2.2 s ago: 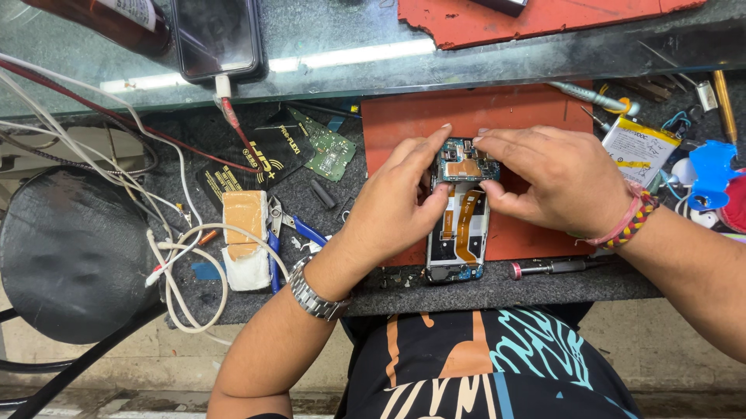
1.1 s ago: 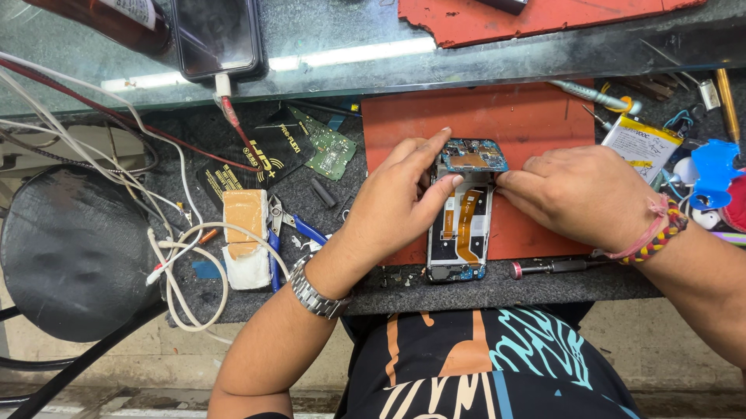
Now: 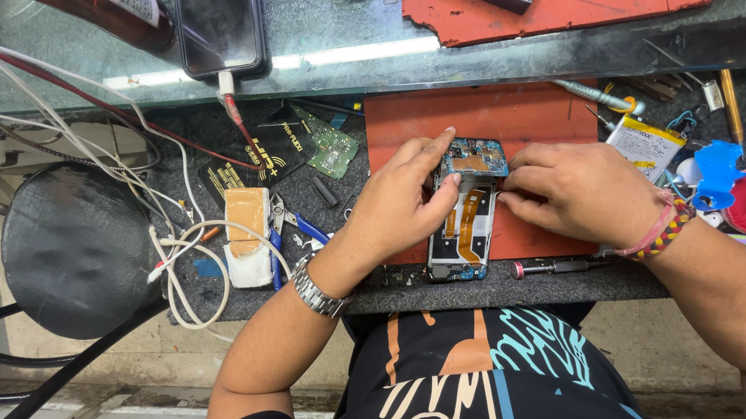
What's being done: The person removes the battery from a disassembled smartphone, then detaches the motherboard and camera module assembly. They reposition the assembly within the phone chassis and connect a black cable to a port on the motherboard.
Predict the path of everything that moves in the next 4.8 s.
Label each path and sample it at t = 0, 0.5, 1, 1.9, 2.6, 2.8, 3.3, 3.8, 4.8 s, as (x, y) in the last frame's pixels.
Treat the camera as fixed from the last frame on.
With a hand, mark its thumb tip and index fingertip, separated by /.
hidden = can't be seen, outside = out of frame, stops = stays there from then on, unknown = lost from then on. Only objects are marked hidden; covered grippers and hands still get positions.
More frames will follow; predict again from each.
left hand: (454, 181)/(449, 130) (454, 182)/(450, 129) (447, 188)/(450, 129) (449, 185)/(449, 129) (448, 180)/(450, 130) (447, 181)/(449, 131) (457, 190)/(460, 132) (463, 182)/(467, 149) (462, 181)/(466, 148)
right hand: (509, 203)/(516, 189) (518, 183)/(518, 164) (531, 192)/(521, 175) (492, 224)/(461, 188) (515, 194)/(493, 162) (514, 193)/(498, 164) (508, 182)/(498, 151) (529, 173)/(503, 151) (528, 168)/(519, 155)

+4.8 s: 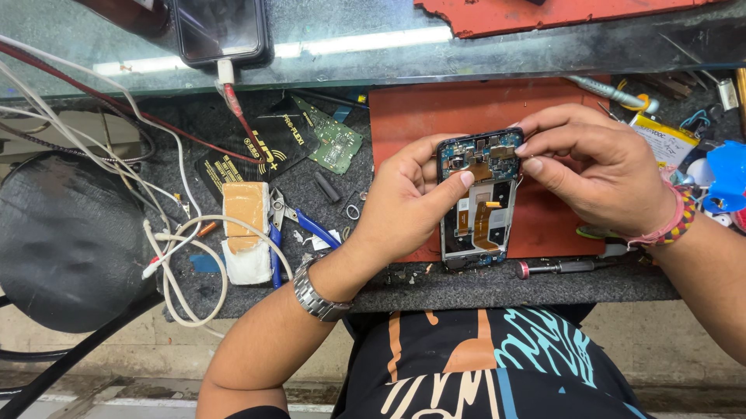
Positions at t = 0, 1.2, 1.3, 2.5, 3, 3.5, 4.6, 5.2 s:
opened smartphone chassis: (478, 203) (476, 198) (475, 198) (512, 176) (514, 171) (515, 166) (497, 192) (499, 195)
phone motherboard with camera module: (480, 156) (475, 151) (474, 152) (507, 133) (509, 125) (510, 117) (502, 153) (506, 158)
left hand: (467, 178)/(472, 143) (462, 172)/(466, 139) (462, 171)/(466, 139) (504, 158)/(503, 122) unknown

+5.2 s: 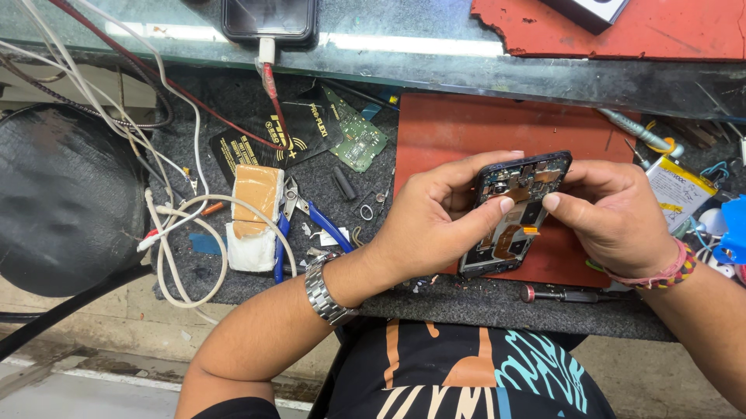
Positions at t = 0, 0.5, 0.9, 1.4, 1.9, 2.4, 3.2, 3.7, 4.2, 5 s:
opened smartphone chassis: (511, 215) (509, 214) (510, 215) (508, 215) (512, 219) (509, 218) (510, 218) (520, 228) (514, 225) (540, 178)
phone motherboard with camera module: (523, 179) (518, 176) (518, 178) (518, 178) (521, 182) (518, 177) (518, 177) (532, 194) (526, 185) (560, 130)
left hand: (503, 207)/(518, 157) (499, 203)/(514, 153) (498, 204)/(514, 156) (497, 204)/(511, 157) (499, 207)/(515, 158) (497, 202)/(513, 154) (497, 202)/(513, 155) (507, 221)/(529, 174) (504, 210)/(521, 161) (510, 157)/(504, 99)
right hand: (550, 200)/(536, 184) (549, 197)/(536, 179) (547, 195)/(533, 178) (546, 195)/(533, 178) (555, 191)/(538, 177) (551, 187)/(570, 156) (559, 186)/(580, 148) (570, 198)/(573, 173) (561, 189)/(583, 168) (586, 140)/(576, 151)

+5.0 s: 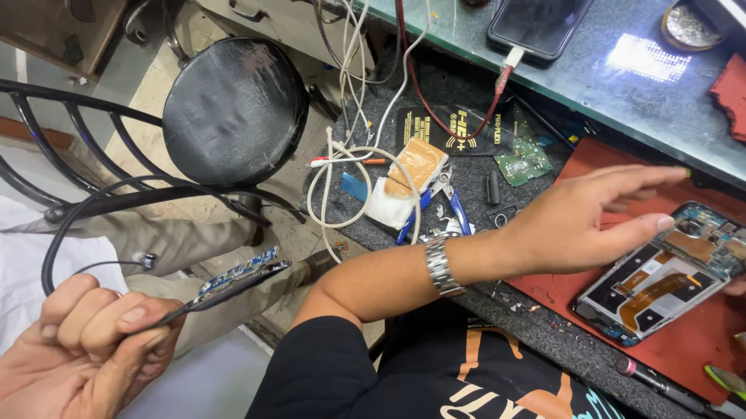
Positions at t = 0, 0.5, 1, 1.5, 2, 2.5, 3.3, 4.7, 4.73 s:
opened smartphone chassis: (662, 274) (661, 275) (659, 273) (644, 274) (644, 280) stops
phone motherboard with camera module: (705, 237) (696, 234) (694, 232) (679, 233) (690, 228) stops
black neckband cable with blue circuit board: (175, 314) (175, 314) (263, 320) (410, 248) (498, 213) (508, 223) (551, 201) (569, 173) (568, 175)
left hand: (665, 231)/(679, 179) (399, 301)/(371, 166) (267, 304)/(223, 205) (458, 211)/(436, 95) (569, 186)/(581, 118) (636, 232)/(636, 161) (560, 214)/(586, 183) (629, 247)/(653, 204) (629, 248)/(653, 206)
right hand: (726, 261)/(705, 269) (723, 249)/(700, 268) (736, 241)/(738, 244) (723, 245)/(729, 238) (716, 281)/outside (630, 273)/(651, 249) (671, 254)/(647, 239) (690, 259)/(689, 243) (689, 260)/(691, 244)

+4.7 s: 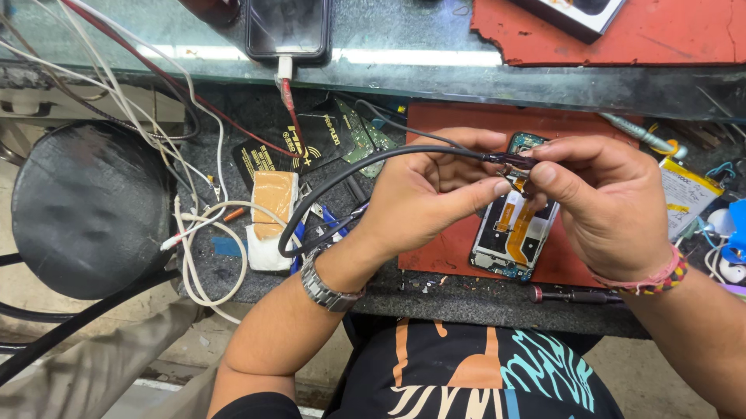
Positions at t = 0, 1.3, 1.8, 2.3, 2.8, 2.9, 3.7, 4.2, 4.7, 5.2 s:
black neckband cable with blue circuit board: (408, 149) (406, 163) (405, 158) (399, 136) (388, 125) (389, 120) (402, 157) (396, 145) (373, 123) (387, 142)
left hand: (492, 191)/(497, 142) (494, 196)/(508, 155) (496, 196)/(513, 155) (495, 192)/(507, 150) (467, 169)/(492, 120) (470, 168)/(489, 128) (483, 164)/(490, 159) (477, 154)/(479, 152) (454, 130)/(461, 135) (477, 153)/(486, 155)
right hand: (547, 175)/(543, 160) (550, 173)/(551, 164) (555, 173)/(556, 167) (561, 165)/(560, 162) (551, 168)/(548, 165) (547, 170)/(542, 164) (503, 210)/(500, 198) (505, 208)/(495, 188) (501, 208)/(488, 193) (508, 204)/(516, 185)

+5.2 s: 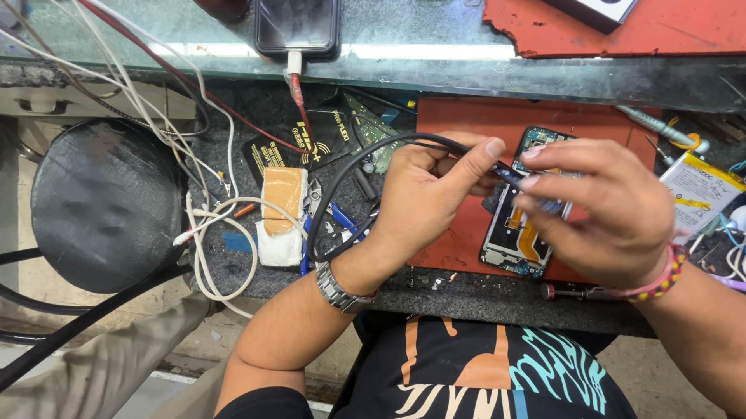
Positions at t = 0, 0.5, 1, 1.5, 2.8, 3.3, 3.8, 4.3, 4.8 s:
black neckband cable with blue circuit board: (396, 137) (407, 119) (396, 93) (394, 94) (393, 83) (388, 108) (399, 112) (394, 111) (399, 117)
left hand: (489, 148)/(497, 150) (490, 153)/(513, 145) (490, 154)/(507, 155) (491, 159)/(510, 157) (488, 161)/(513, 166) (462, 139)/(507, 128) (474, 150)/(503, 156) (473, 156)/(498, 164) (476, 152)/(498, 131)
right hand: (520, 200)/(529, 180) (570, 149)/(576, 132) (568, 155)/(571, 145) (575, 172)/(586, 156) (574, 174)/(573, 161) (580, 171)/(600, 145) (551, 185)/(561, 170) (562, 187)/(556, 176) (563, 189)/(550, 179)

